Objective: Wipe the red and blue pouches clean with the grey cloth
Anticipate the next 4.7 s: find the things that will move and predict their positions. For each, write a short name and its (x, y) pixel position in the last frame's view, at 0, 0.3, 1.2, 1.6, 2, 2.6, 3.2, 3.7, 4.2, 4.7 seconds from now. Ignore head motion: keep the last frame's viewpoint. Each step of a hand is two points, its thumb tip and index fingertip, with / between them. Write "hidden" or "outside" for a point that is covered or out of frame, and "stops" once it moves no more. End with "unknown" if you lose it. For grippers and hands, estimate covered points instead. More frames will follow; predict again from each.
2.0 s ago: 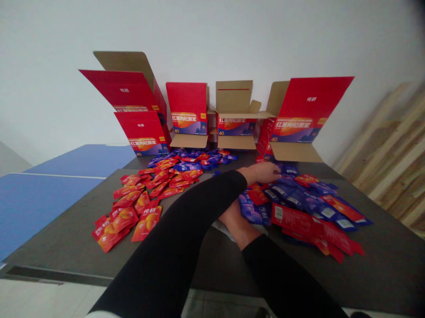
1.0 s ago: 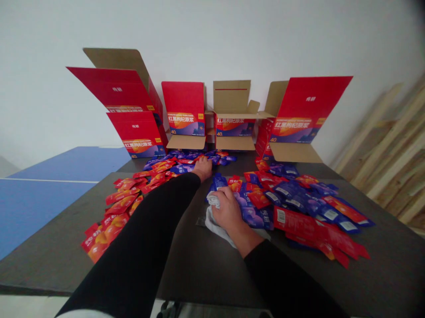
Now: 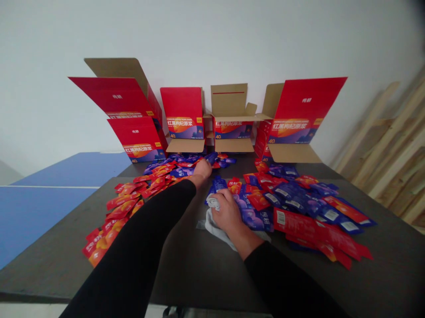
grey cloth: (215, 223) (215, 222) (208, 230) (211, 227) (224, 213) (212, 228) (222, 217) (225, 211) (220, 218) (213, 229)
blue pouch: (211, 159) (206, 160) (197, 196) (205, 200) (207, 206) (199, 194) (207, 202) (197, 194) (194, 188) (201, 191)
left hand: (216, 165)/(215, 164) (204, 171)/(204, 167) (192, 186)/(210, 196) (204, 192)/(220, 203) (210, 200)/(213, 209) (196, 189)/(208, 187) (205, 200)/(214, 196) (193, 191)/(203, 188) (193, 188)/(194, 180) (195, 185)/(211, 187)
right hand: (215, 207)/(209, 199) (216, 205)/(209, 197) (205, 219)/(191, 217) (211, 212)/(197, 206) (224, 196)/(219, 185) (213, 214)/(201, 210) (222, 201)/(214, 191) (228, 193)/(224, 185) (221, 202)/(213, 193) (212, 216)/(198, 212)

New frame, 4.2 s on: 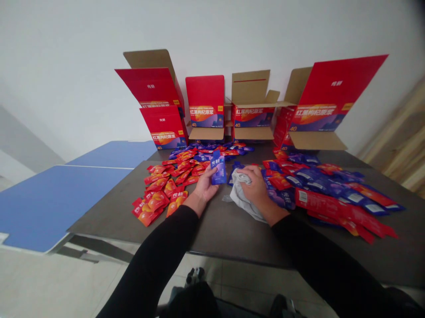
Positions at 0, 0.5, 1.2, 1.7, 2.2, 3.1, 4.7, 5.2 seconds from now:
grey cloth: (242, 194) (236, 204) (247, 191) (232, 204) (242, 194) (242, 193) hidden (232, 200)
blue pouch: (218, 169) (224, 170) (231, 182) (228, 176) (229, 186) (221, 178) (283, 161) hidden
left hand: (217, 168)/(218, 161) (220, 165)/(234, 168) (230, 174)/(238, 180) (225, 169)/(239, 176) (232, 172)/(239, 185) (216, 168)/(231, 170) (290, 155)/(287, 157) (267, 152)/(266, 156)
right hand: (243, 181)/(236, 173) (234, 193)/(222, 188) (248, 174)/(245, 167) (230, 196)/(220, 192) (242, 181)/(235, 172) (244, 178)/(238, 172) unknown

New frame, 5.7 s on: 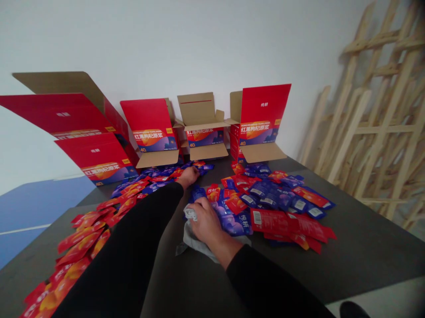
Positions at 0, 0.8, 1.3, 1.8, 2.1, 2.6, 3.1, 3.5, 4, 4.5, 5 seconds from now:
grey cloth: (193, 235) (193, 235) (194, 235) (197, 233) (198, 230) (198, 231) (197, 237) (208, 222) (189, 247) (202, 227) (207, 221)
blue pouch: hidden hidden (196, 166) (175, 195) (173, 199) (181, 207) (186, 205) (192, 217) (185, 207) (189, 219) (179, 212)
right hand: (193, 218)/(185, 210) (194, 218)/(186, 210) (194, 216)/(186, 209) (196, 213)/(188, 206) (199, 212)/(191, 204) (199, 217)/(186, 210) (196, 222)/(181, 218) (208, 201)/(204, 193) (188, 234)/(173, 232) (203, 209)/(196, 200) (209, 200)/(208, 194)

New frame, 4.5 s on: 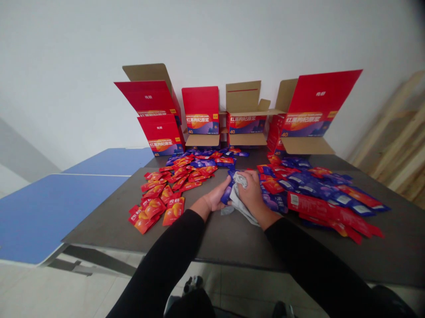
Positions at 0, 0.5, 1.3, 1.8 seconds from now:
grey cloth: (239, 197) (243, 194) (232, 205) (243, 196)
blue pouch: (228, 188) (222, 181) (226, 176) (230, 189)
left hand: (231, 177)/(235, 191) (219, 173)/(230, 178) (223, 172)/(234, 175) (232, 180)/(241, 187)
right hand: (241, 183)/(236, 174) (247, 177)/(246, 172) (232, 197)/(221, 193) (245, 180)/(241, 173)

